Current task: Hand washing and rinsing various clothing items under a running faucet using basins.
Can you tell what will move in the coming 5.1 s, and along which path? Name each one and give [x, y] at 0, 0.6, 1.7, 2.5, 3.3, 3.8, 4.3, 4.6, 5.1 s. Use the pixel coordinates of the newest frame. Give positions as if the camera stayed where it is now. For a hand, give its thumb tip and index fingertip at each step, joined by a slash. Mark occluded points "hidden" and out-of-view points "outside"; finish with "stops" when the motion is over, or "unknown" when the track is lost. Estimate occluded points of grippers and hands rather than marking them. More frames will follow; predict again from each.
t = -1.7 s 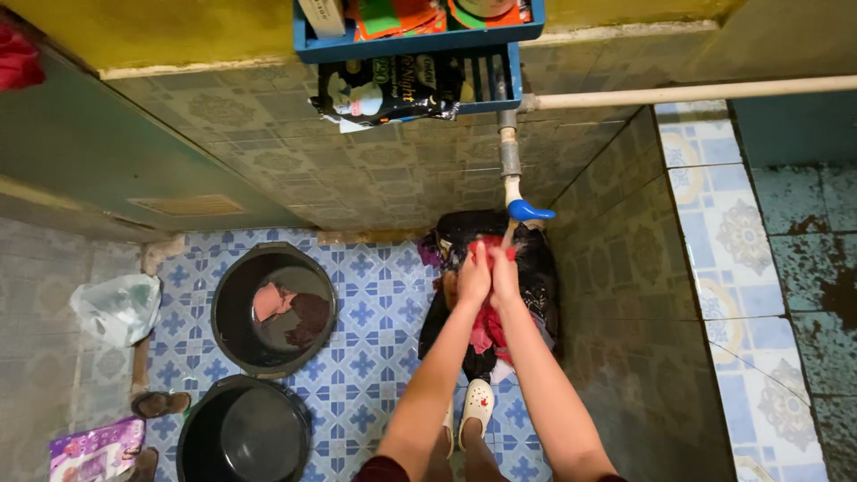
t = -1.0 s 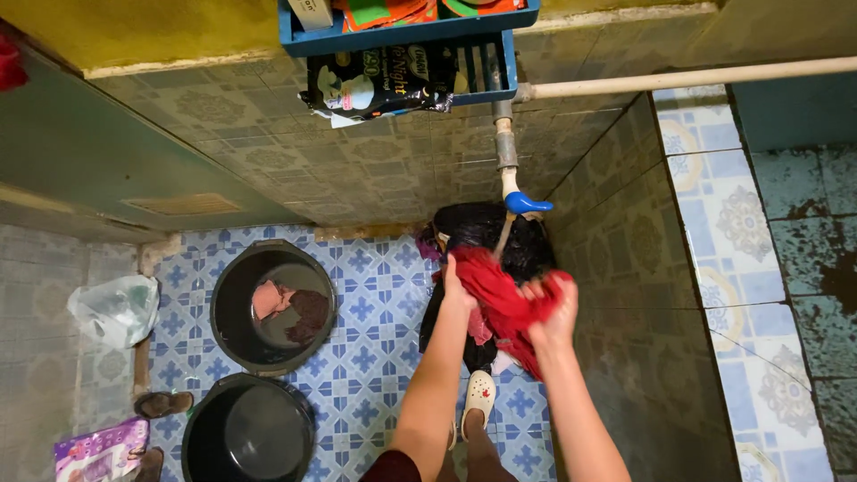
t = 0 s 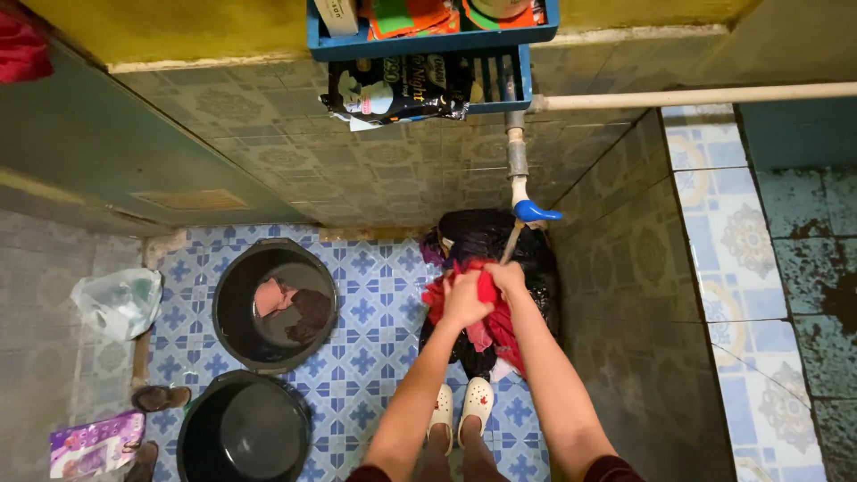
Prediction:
bright red garment: [479, 288] [473, 268] [473, 244] [462, 263] [479, 280] [475, 256] [466, 259] [466, 259] [453, 254]
left hand: [492, 311]/[487, 288] [488, 258]/[494, 262] [487, 226]/[500, 235] [486, 261]/[488, 247] [469, 217]/[486, 211] [468, 227]/[463, 234] [439, 208]/[474, 208] [464, 205]/[470, 215] [405, 238]/[419, 226]
right hand: [486, 263]/[494, 272] [509, 268]/[483, 276] [482, 273]/[471, 270] [509, 225]/[482, 224] [467, 281]/[467, 255] [460, 277]/[481, 261] [455, 273]/[462, 245] [443, 263]/[463, 246] [439, 261]/[457, 236]

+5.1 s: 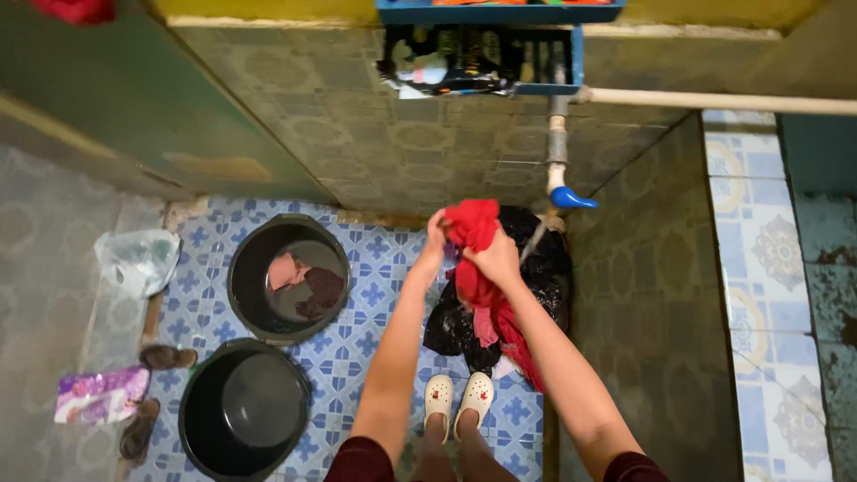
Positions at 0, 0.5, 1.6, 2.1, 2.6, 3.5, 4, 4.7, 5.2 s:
bright red garment: [471, 244] [395, 261] [279, 403] [284, 396] stops
black garment: [514, 224] [514, 224] [514, 224] [514, 224] [514, 224] [514, 224] [514, 224] [527, 223] [530, 234]
left hand: [430, 221]/[444, 211] [390, 317]/[369, 301] [268, 446]/[220, 455] [285, 416]/[232, 422] [354, 342]/[323, 321] [508, 283]/[508, 253] [501, 270]/[504, 242] [504, 272]/[498, 244] [511, 266]/[478, 274]
right hand: [465, 246]/[484, 223] [368, 276]/[374, 258] [241, 403]/[260, 383] [286, 385]/[278, 376] [357, 330]/[349, 308] [518, 278]/[529, 260] [553, 259]/[560, 240] [530, 284]/[526, 276] [534, 285]/[535, 281]

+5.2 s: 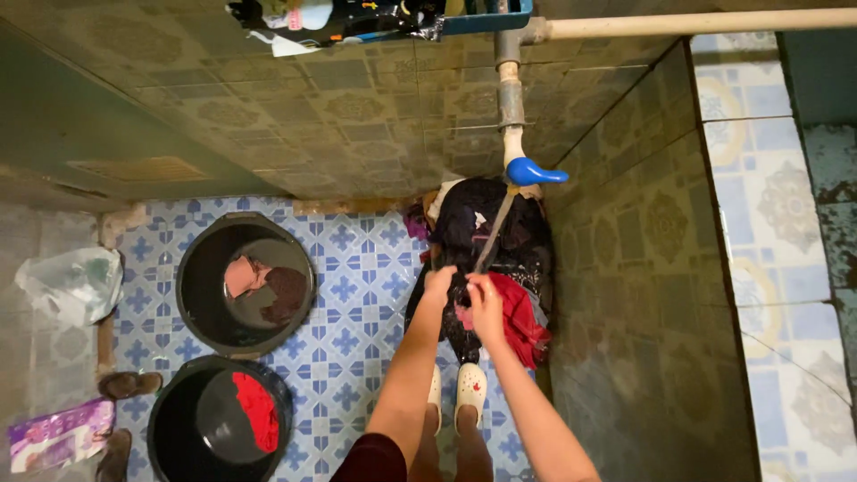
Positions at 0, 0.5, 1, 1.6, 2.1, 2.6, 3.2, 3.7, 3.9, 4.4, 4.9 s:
black garment: [471, 230] [488, 233] [432, 226] [502, 235] [481, 228] [482, 232] [485, 230] [489, 233] [488, 232] [494, 232] [503, 255]
left hand: [456, 264]/[429, 274] [467, 219]/[477, 216] [362, 190]/[386, 174] [481, 198]/[477, 179] [480, 235]/[462, 217] [485, 212]/[486, 199] [476, 191]/[501, 205] [489, 203]/[497, 208] [487, 196]/[492, 203] [470, 196]/[505, 207] [508, 177]/[501, 204]
right hand: [470, 284]/[471, 280] [514, 244]/[502, 239] [483, 216]/[502, 208] [557, 201]/[557, 198] [498, 197]/[495, 198] [497, 190]/[486, 207] [500, 203]/[497, 207] [491, 242]/[529, 194] [484, 228]/[496, 183] [506, 236]/[506, 218] [570, 214]/[545, 214]

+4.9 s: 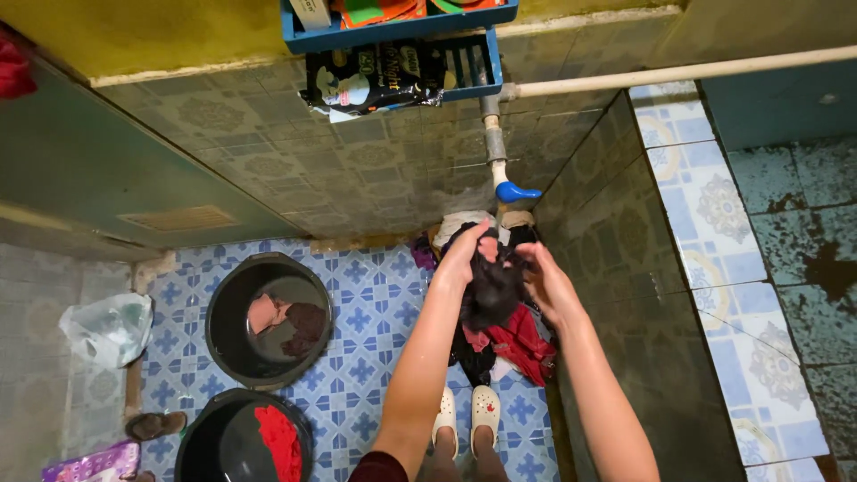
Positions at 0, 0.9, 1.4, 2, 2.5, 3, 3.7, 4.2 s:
black garment: [493, 284] [486, 273] [490, 269] [486, 274] [495, 274] [476, 268] [485, 262] [480, 247]
left hand: [488, 218]/[483, 241] [476, 214]/[484, 225] [503, 288]/[502, 274] [494, 237]/[508, 251] [507, 269]/[497, 262] [479, 273]/[463, 255] [475, 241]/[493, 246] [446, 230]/[484, 230]
right hand: [532, 250]/[515, 250] [495, 293]/[495, 269] [474, 245]/[481, 252] [482, 284]/[496, 250] [486, 236]/[495, 243] [485, 241]/[491, 243] [483, 250]/[488, 239] [491, 262]/[495, 233]

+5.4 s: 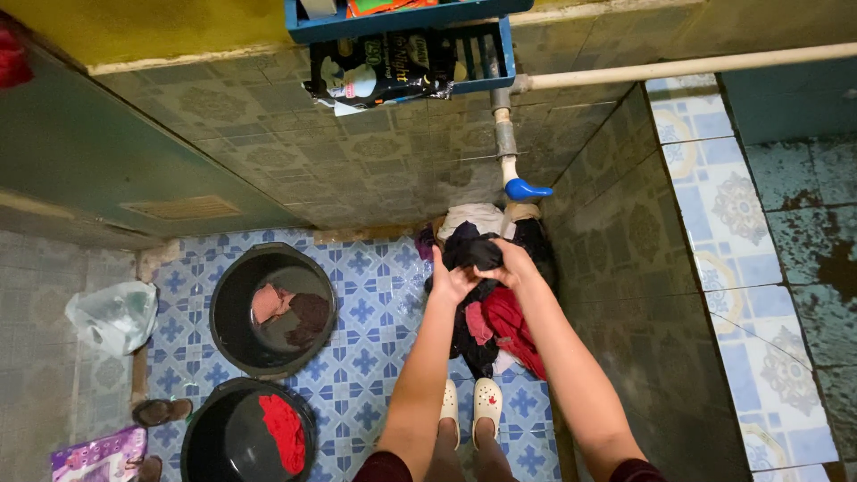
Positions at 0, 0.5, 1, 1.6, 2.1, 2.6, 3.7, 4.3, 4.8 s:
black garment: [477, 254] [489, 246] [460, 256] [463, 280] [480, 293] [474, 281] [487, 269] [486, 266] [481, 255]
left hand: [432, 244]/[472, 252] [454, 218]/[512, 237] [496, 263]/[483, 264] [485, 294]/[473, 280] [438, 241]/[485, 280] [487, 257]/[487, 260] [476, 226]/[483, 222] [497, 225]/[495, 224] [484, 223]/[487, 232]
right hand: [491, 240]/[482, 243] [511, 255]/[504, 244] [465, 295]/[462, 279] [510, 253]/[462, 261] [480, 257]/[473, 259] [486, 278]/[472, 272] [486, 280]/[480, 263] [471, 268]/[474, 245] [466, 270]/[485, 258]

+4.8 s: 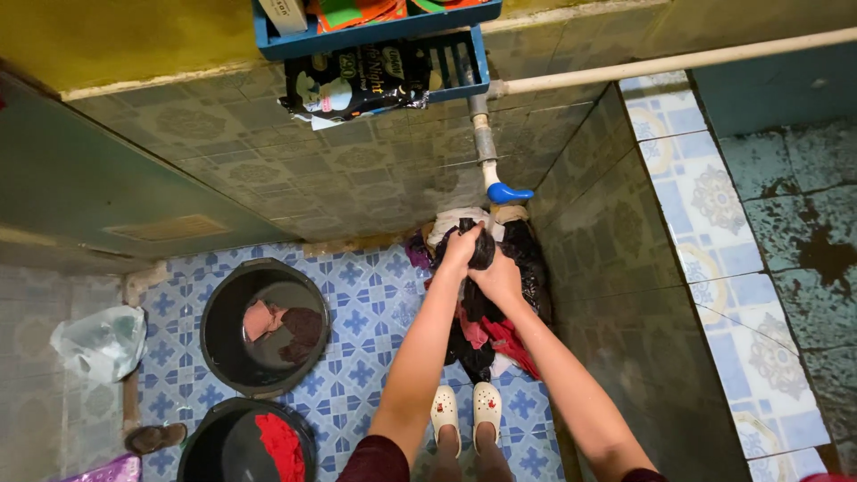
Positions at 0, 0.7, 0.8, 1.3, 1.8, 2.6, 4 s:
black garment: [479, 253] [508, 243] [508, 239] [472, 240] [484, 235] [444, 259] [397, 229]
left hand: [482, 221]/[485, 229] [496, 269]/[470, 224] [480, 248]/[476, 228] [467, 231]/[461, 217] [495, 256]/[467, 197] [452, 242]/[436, 244] [416, 277]/[408, 248]
right hand: [465, 270]/[483, 256] [533, 211]/[523, 210] [541, 211]/[529, 209] [462, 281]/[499, 216] [477, 245]/[490, 218] [429, 274]/[444, 244] [398, 243]/[407, 215]

